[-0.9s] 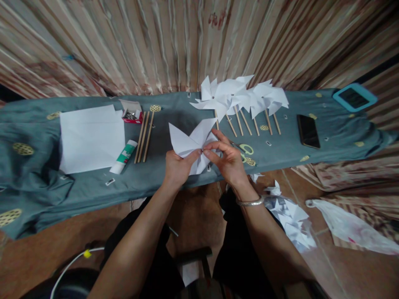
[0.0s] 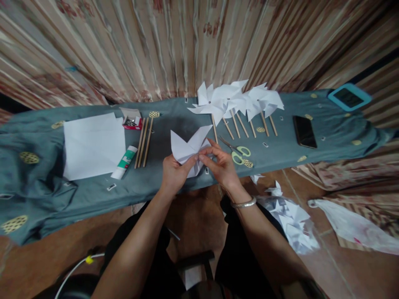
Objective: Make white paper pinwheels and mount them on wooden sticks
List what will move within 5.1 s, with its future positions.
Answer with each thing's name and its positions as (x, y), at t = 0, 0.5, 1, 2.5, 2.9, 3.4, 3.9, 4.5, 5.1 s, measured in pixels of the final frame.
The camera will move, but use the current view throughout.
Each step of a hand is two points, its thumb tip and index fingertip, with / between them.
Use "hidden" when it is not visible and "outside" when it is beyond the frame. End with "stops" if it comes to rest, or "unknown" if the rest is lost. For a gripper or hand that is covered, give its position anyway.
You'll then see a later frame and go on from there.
white paper pinwheel: (192, 150) (192, 152) (193, 156) (193, 155) (194, 156) (195, 159) (195, 160) (195, 160) (192, 159)
left hand: (198, 156)/(195, 153) (197, 157)/(193, 154) (200, 159)/(194, 155) (192, 160)/(190, 157) (190, 161)/(189, 157) (190, 162)/(192, 159) (190, 163)/(191, 160) (191, 164)/(189, 163) (193, 164)/(189, 158)
right hand: (199, 156)/(199, 156) (198, 155)/(206, 143) (198, 159)/(214, 132) (195, 159)/(201, 145) (194, 160)/(199, 153) (194, 161)/(200, 157) (194, 162)/(197, 161) (193, 161)/(198, 155) (193, 162)/(199, 153)

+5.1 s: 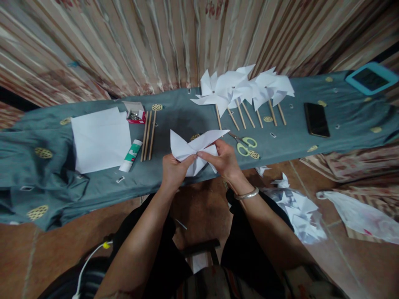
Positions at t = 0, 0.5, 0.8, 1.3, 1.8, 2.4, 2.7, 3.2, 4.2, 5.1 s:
white paper pinwheel: (196, 151) (193, 155) (201, 149) (206, 151) (210, 149) (209, 150) (203, 157) (203, 159) (210, 172) (213, 170)
wooden stick: (153, 135) (153, 135) (153, 135) (151, 135) (174, 153) (174, 157) (174, 158) (177, 161) (180, 174) (185, 176)
left hand: (197, 156)/(193, 151) (197, 159)/(193, 155) (177, 153)/(176, 145) (150, 148)/(157, 142) (168, 163)/(175, 155) (179, 148)/(178, 146) (183, 152)/(184, 151) (185, 160)/(186, 156) (194, 167)/(193, 168) (197, 171)/(196, 170)
right hand: (197, 153)/(203, 145) (196, 156)/(200, 151) (204, 151)/(207, 145) (209, 152)/(213, 147) (215, 151)/(218, 145) (214, 153)/(217, 148) (209, 159)/(213, 156) (213, 161)/(214, 155) (218, 168)/(213, 151) (222, 165)/(223, 144)

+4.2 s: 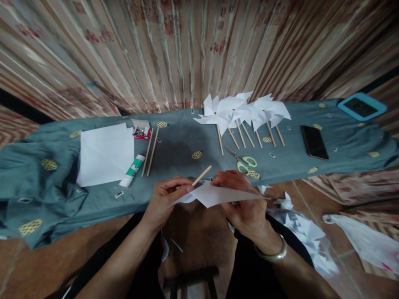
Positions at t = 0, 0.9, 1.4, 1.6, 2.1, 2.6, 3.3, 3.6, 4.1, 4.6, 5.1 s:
white paper pinwheel: (211, 195) (213, 193) (211, 192) (211, 191) (207, 181) (207, 176) (205, 177) (205, 183) (204, 202) (204, 203) (200, 198)
wooden stick: (180, 194) (188, 195) (186, 194) (185, 194) (179, 192) (179, 192) (178, 191) (179, 190) (166, 198) stops
left hand: (195, 187)/(194, 188) (198, 192)/(196, 190) (199, 194)/(196, 192) (196, 192)/(195, 191) (192, 187)/(192, 188) (189, 187)/(191, 186) (187, 187)/(191, 190) (186, 188)/(191, 188) (179, 199)/(185, 197) (178, 206)/(184, 200) (181, 197)/(187, 193)
right hand: (219, 190)/(214, 175) (223, 187)/(223, 169) (221, 186)/(222, 168) (222, 186)/(221, 169) (213, 180)/(217, 169) (211, 177)/(215, 174) (207, 177)/(213, 176) (208, 180)/(210, 170) (215, 196)/(204, 184) (214, 198)/(204, 188) (215, 192)/(204, 185)

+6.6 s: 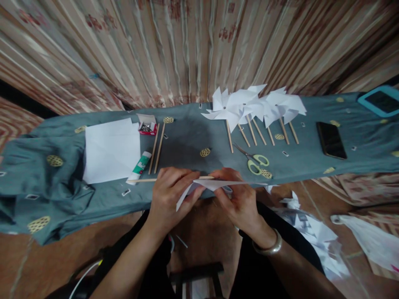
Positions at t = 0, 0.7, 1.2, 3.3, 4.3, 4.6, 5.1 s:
white paper pinwheel: (204, 186) (205, 200) (204, 199) (206, 206) (180, 141) (181, 140) (196, 134)
wooden stick: (175, 179) (159, 184) (158, 185) (170, 190) (176, 181) (182, 180) (193, 174)
left hand: (203, 186)/(201, 177) (191, 195)/(197, 183) (189, 195)/(198, 185) (194, 200)/(203, 193) (178, 148)/(174, 145) (178, 150)/(176, 148) (198, 164)/(195, 160)
right hand: (215, 185)/(210, 178) (215, 197)/(210, 181) (215, 197)/(206, 177) (217, 201)/(207, 188) (213, 174)/(219, 154) (186, 196)/(185, 189) (188, 193)/(186, 196)

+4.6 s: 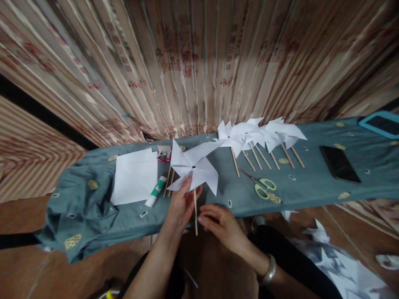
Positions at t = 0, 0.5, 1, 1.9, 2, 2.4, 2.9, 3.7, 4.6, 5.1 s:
white paper pinwheel: (194, 167) (206, 163) (212, 160) (227, 167) (227, 166) (225, 166) (224, 165) (210, 157) (215, 152) (222, 165)
wooden stick: (195, 202) (204, 197) (212, 192) (224, 198) (223, 198) (223, 202) (222, 198) (212, 186) (218, 186) (221, 201)
left hand: (192, 176)/(190, 173) (209, 188)/(206, 185) (216, 197)/(213, 191) (229, 206)/(224, 198) (229, 206)/(224, 198) (227, 206)/(225, 200) (229, 205)/(223, 196) (219, 196)/(213, 187) (225, 203)/(217, 194) (227, 218)/(220, 209)
right hand: (198, 218)/(198, 211) (200, 215)/(198, 218) (212, 210)/(210, 210) (245, 177)/(241, 173) (244, 177)/(240, 174) (239, 181)/(236, 177) (231, 188)/(229, 188) (211, 219)/(216, 227) (226, 202)/(228, 210) (261, 164)/(257, 164)

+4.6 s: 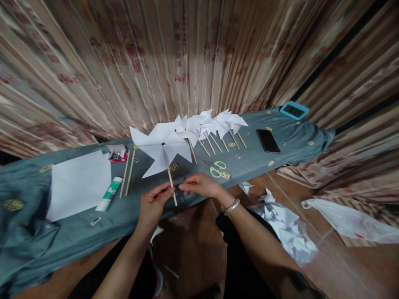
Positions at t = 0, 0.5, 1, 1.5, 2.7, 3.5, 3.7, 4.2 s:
white paper pinwheel: (163, 145) (171, 156) (182, 155) (186, 153) stops
wooden stick: (170, 176) (174, 188) (178, 185) (181, 181) (182, 180) (182, 180) (182, 179) (182, 190)
left hand: (176, 189)/(172, 184) (179, 201)/(175, 196) (179, 198)/(180, 193) (180, 194)/(181, 190) stops
right hand: (177, 188)/(184, 195) (204, 149)/(204, 150) (201, 150)/(200, 148) (204, 155)/(204, 151) (199, 161)/(200, 157) (197, 162)/(198, 160) (197, 163)/(197, 160) (194, 166)/(196, 165)

